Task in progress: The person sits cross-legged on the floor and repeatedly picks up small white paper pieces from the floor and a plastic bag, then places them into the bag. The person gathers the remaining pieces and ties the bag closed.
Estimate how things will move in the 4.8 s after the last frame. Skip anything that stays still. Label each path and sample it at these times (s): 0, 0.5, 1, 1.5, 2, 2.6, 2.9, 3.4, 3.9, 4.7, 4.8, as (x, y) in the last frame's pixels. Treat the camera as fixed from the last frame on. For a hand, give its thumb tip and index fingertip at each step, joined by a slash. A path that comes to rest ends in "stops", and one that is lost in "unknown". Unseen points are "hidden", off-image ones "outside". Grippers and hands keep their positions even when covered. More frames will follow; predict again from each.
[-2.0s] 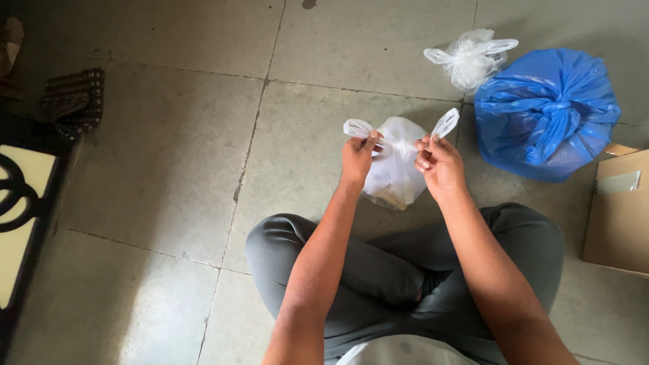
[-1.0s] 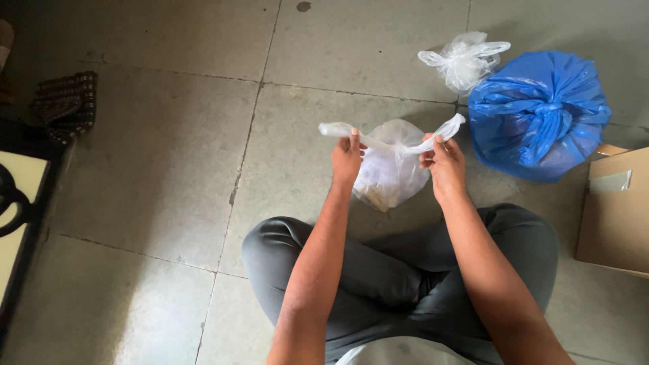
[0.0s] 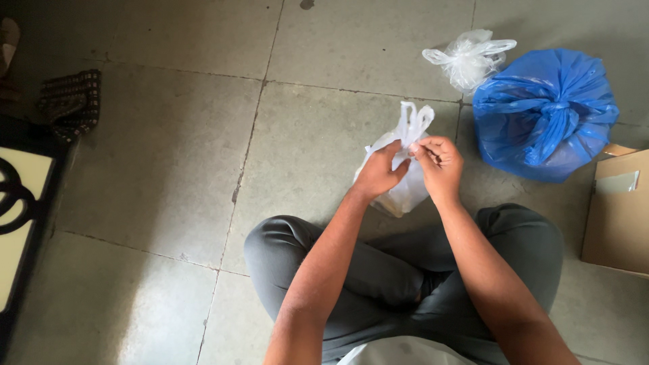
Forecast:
white plastic bag filled with paper scraps: (396, 172) (392, 168) (386, 176) (386, 172) (383, 167) (394, 170) (394, 169) (391, 168) (390, 166) (383, 156) (383, 157)
left hand: (407, 159)/(407, 142) (396, 149)/(399, 137) (387, 138)/(395, 137) (387, 139)/(395, 139) (376, 131)/(386, 132) (407, 152)/(410, 151) (412, 163)/(413, 124) (399, 161)/(402, 143) (399, 157)/(397, 150) (397, 137)/(386, 148) (388, 132)/(392, 146)
right hand: (415, 148)/(421, 143) (419, 142)/(415, 132) (410, 150)/(410, 147) (412, 145)/(410, 141) (395, 168)/(394, 162) (398, 162)/(405, 143) (413, 157)/(409, 142) (410, 153)/(406, 145) (414, 152)/(406, 143) (402, 147)/(412, 129) (401, 150)/(409, 132)

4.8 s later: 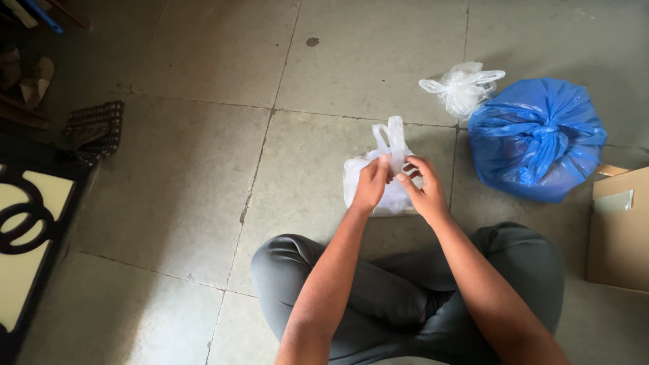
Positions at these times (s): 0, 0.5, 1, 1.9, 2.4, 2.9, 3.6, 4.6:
left hand: (387, 159)/(391, 173) (382, 155)/(379, 159) (364, 155)/(374, 158) (360, 160)/(366, 158) (380, 166)/(372, 157) (383, 171)/(382, 158) (388, 187)/(384, 177) (377, 167)/(371, 170)
right hand: (398, 175)/(405, 158) (412, 167)/(404, 163) (426, 159)/(416, 172) (425, 162)/(416, 168) (422, 166)/(426, 153) (396, 182)/(398, 171) (401, 181)/(397, 176) (403, 184)/(400, 176)

